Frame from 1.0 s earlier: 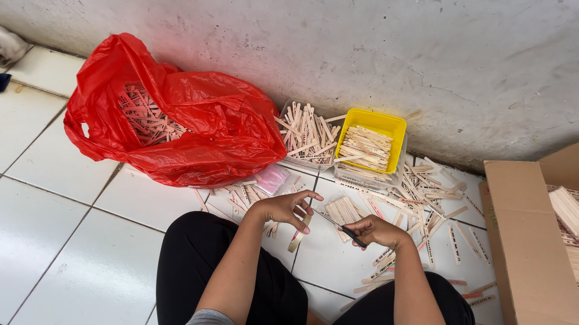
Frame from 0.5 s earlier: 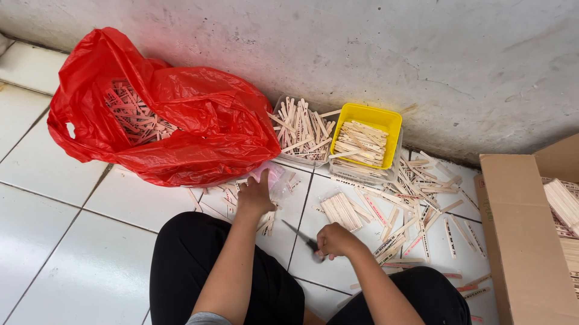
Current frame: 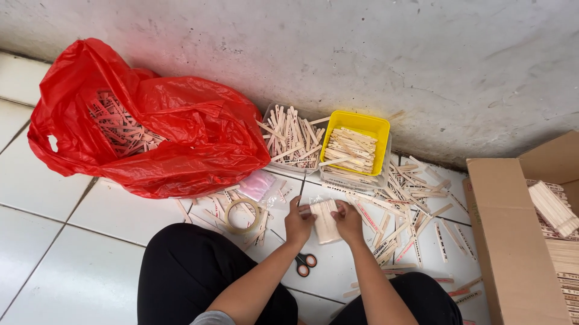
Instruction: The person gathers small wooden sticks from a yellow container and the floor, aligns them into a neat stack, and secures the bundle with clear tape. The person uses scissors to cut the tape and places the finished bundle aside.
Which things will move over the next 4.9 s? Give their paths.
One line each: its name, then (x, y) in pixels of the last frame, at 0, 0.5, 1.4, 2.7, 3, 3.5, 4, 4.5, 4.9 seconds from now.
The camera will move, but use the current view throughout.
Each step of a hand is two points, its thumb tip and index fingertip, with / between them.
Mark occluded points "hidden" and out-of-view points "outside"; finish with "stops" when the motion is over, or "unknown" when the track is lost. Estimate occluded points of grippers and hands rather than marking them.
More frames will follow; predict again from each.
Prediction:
clear packet of wooden sticks: (326, 220) (323, 206) (323, 197) (322, 199) (323, 200) (325, 208) (322, 196) stops
left hand: (313, 216)/(299, 196) (311, 199)/(302, 181) (310, 196)/(313, 189) (314, 198)/(313, 184) (311, 194)/(317, 188) (318, 200)/(312, 178) (312, 197)/(308, 179) (314, 194)/(315, 177) (316, 192)/(316, 174)
right hand: (333, 212)/(337, 202) (337, 199)/(342, 191) (336, 199)/(334, 195) (334, 198)/(331, 192) (336, 198)/(332, 195) (340, 198)/(331, 198) (336, 196)/(334, 189) (335, 195)/(332, 193) (336, 196)/(329, 198)

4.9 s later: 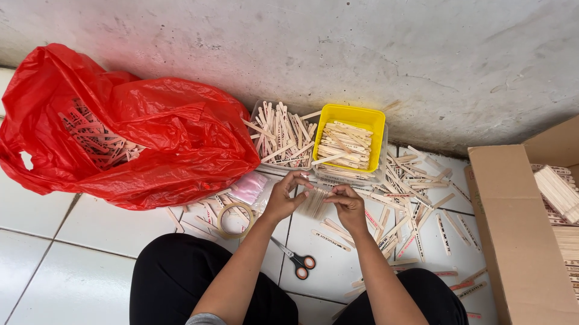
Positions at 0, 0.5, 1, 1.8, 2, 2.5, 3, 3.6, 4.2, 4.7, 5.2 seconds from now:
left hand: (309, 194)/(309, 175) (309, 194)/(300, 180) (308, 195)/(301, 184) (305, 195)/(303, 182) (306, 197)/(308, 185) (315, 200)/(307, 182) (314, 200)/(309, 183) (314, 200)/(310, 185) (316, 202)/(315, 185) (317, 201)/(320, 193) (317, 203)/(321, 193)
right hand: (331, 196)/(324, 199) (331, 192)/(333, 195) (330, 194)/(331, 190) (327, 196)/(323, 191) (327, 196)/(323, 195) (330, 195)/(322, 196) (330, 199)/(327, 184) (321, 197)/(319, 194) (315, 190)/(313, 194) (322, 205)/(323, 208) (318, 198)/(320, 208)

